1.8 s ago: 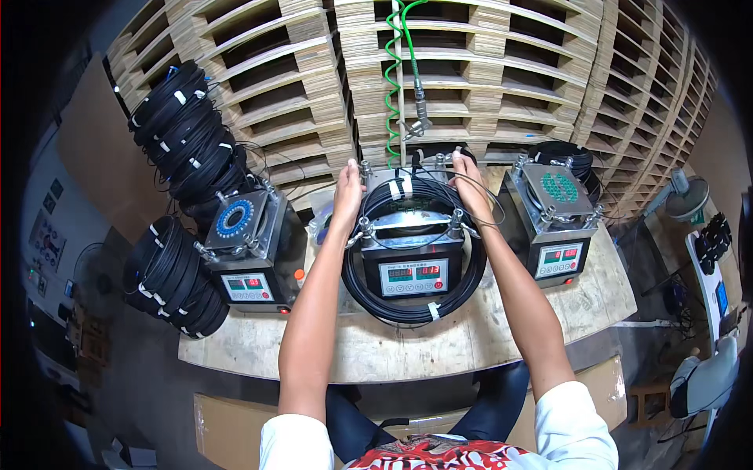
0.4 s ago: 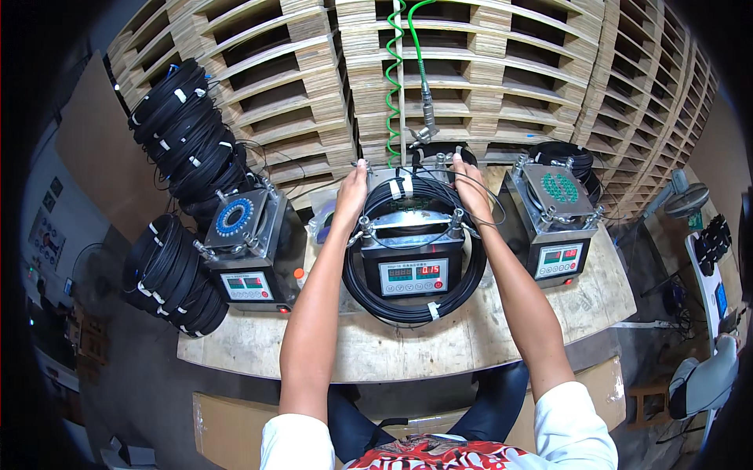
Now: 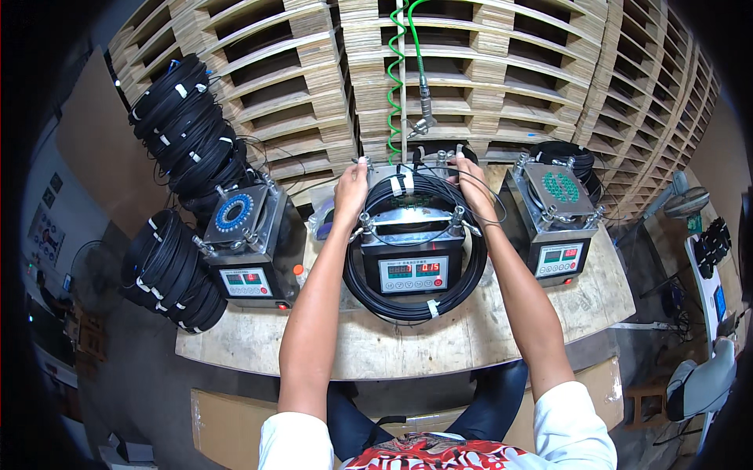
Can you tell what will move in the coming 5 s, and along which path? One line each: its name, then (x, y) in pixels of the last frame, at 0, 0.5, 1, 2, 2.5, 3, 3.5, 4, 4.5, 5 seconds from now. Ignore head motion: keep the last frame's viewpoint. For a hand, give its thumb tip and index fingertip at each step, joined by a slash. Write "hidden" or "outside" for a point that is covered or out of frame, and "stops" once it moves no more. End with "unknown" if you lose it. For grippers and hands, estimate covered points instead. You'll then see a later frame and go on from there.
right hand: (460, 152)/(449, 165) (456, 154)/(449, 162) (459, 154)/(452, 165) (456, 156)/(449, 163) (455, 155)/(453, 160) (449, 156)/(446, 156) (445, 160)/(445, 157) (446, 159)/(448, 157) (446, 160)/(448, 150) (451, 163)/(453, 147)

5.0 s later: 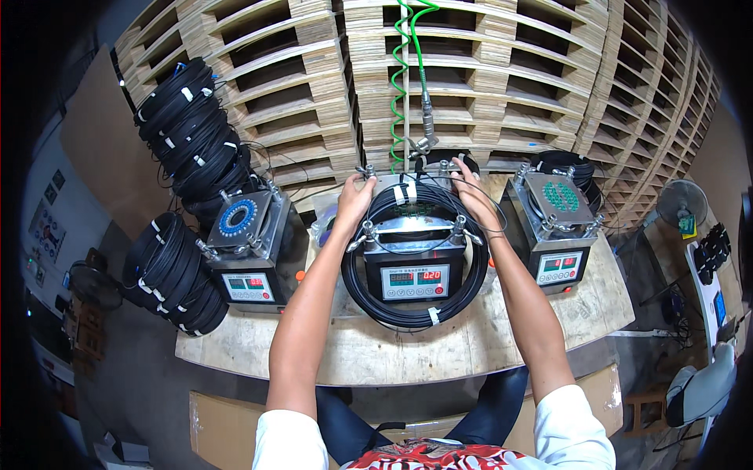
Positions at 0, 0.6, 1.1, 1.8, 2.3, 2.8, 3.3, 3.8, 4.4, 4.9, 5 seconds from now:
left hand: (373, 177)/(356, 175) (374, 176)/(359, 178) (370, 176)/(361, 177) (370, 171)/(362, 172) (368, 172)/(358, 177) (370, 171)/(360, 176) (368, 171)/(361, 174) (368, 174)/(364, 176) (364, 172)/(349, 172) (363, 168)/(364, 177) (359, 167)/(362, 178)

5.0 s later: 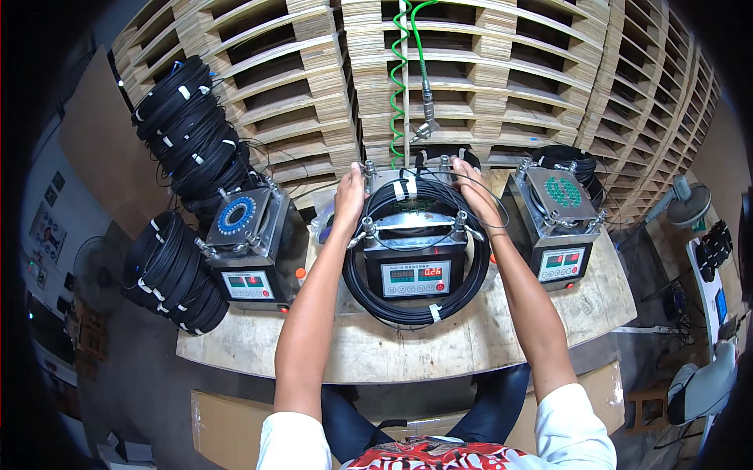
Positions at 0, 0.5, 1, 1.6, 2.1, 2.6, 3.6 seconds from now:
left hand: (356, 164)/(360, 174) (357, 162)/(359, 170) (354, 162)/(346, 165) (353, 164)/(348, 167) (355, 166)/(349, 167) (361, 166)/(357, 165) (361, 167)/(358, 168)
right hand: (454, 164)/(452, 159) (457, 159)/(456, 156) (460, 159)/(458, 155) (467, 157)/(461, 151) (464, 157)/(454, 154) (472, 157)/(463, 152) (465, 158)/(458, 150)

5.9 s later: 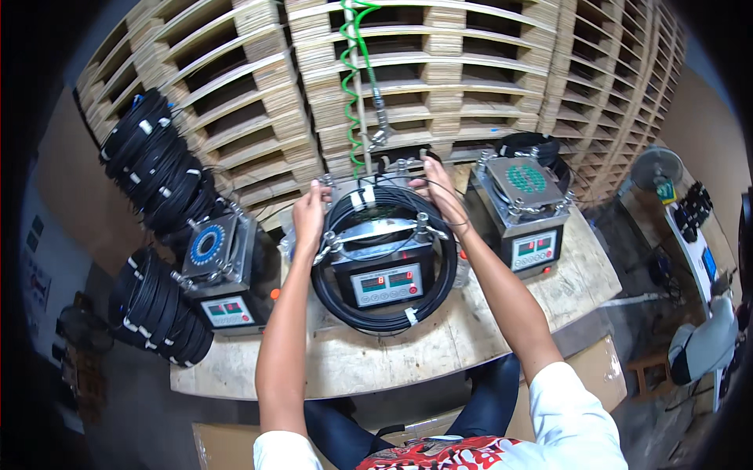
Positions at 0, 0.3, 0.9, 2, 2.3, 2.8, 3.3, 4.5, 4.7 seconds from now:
left hand: (316, 182)/(330, 191) (319, 179)/(335, 193) (325, 190)/(333, 195) (334, 191)/(329, 181) (324, 170)/(327, 174) (324, 168)/(329, 172) (333, 161)/(350, 173) (329, 250)/(320, 249) (343, 247)/(337, 246)
right hand: (427, 161)/(421, 159) (415, 153)/(413, 167) (408, 155)/(411, 158) (435, 177)/(423, 163) (438, 182)/(433, 176) (431, 181)/(431, 199) (432, 182)/(430, 196) (441, 187)/(441, 200) (440, 184)/(443, 199)

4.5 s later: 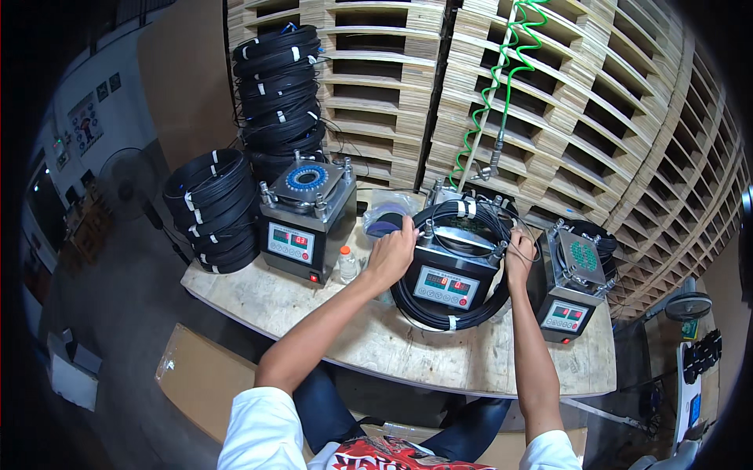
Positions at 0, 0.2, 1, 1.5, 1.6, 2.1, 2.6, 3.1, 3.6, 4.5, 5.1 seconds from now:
left hand: (415, 233)/(407, 229) (426, 237)/(421, 234) (437, 241)/(418, 201) (440, 243)/(421, 203) (441, 244)/(423, 204) (440, 245)/(422, 205) (443, 247)/(421, 206) (442, 249)/(421, 207) (437, 244)/(418, 205) (466, 194)/(455, 190) (456, 201)/(459, 200)
right hand: (519, 228)/(513, 239) (519, 226)/(514, 239) (510, 257)/(512, 263) (508, 262)/(517, 261) (504, 263)/(510, 264) (476, 257)/(487, 263) (492, 189)/(490, 185) (474, 208)/(473, 207) (467, 202)/(466, 202) (495, 212)/(501, 219) (498, 214)/(503, 220)

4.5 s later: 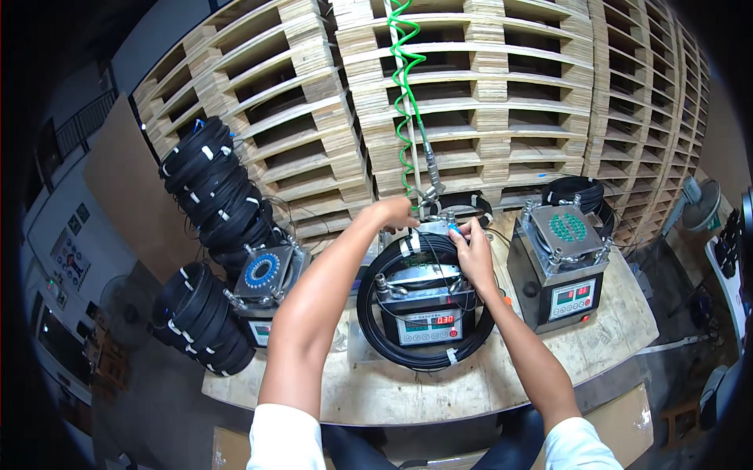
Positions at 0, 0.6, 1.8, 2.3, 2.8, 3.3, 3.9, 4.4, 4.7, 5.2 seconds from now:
coil of black cable with white tape and blue connectors: (425, 301) (425, 301) (425, 301) (427, 303) (428, 299) (427, 299) (425, 294) (427, 378) (433, 405) (432, 408)
left hand: (417, 222)/(406, 222) (411, 233)/(415, 230) (381, 292)/(375, 277) (379, 310)/(371, 292) (377, 327)/(363, 300) (376, 328)/(356, 299) (375, 314)/(352, 292) (369, 389)/(349, 364) (377, 412)/(364, 395) (383, 413)/(366, 393)
right hand: (451, 231)/(460, 234) (454, 232)/(462, 235) (461, 288)/(465, 279) (489, 294)/(492, 280) (485, 297)/(500, 272) (479, 299)/(490, 258) (482, 287)/(483, 270) (490, 372)/(493, 346) (485, 399)/(488, 374) (484, 396)/(496, 371)

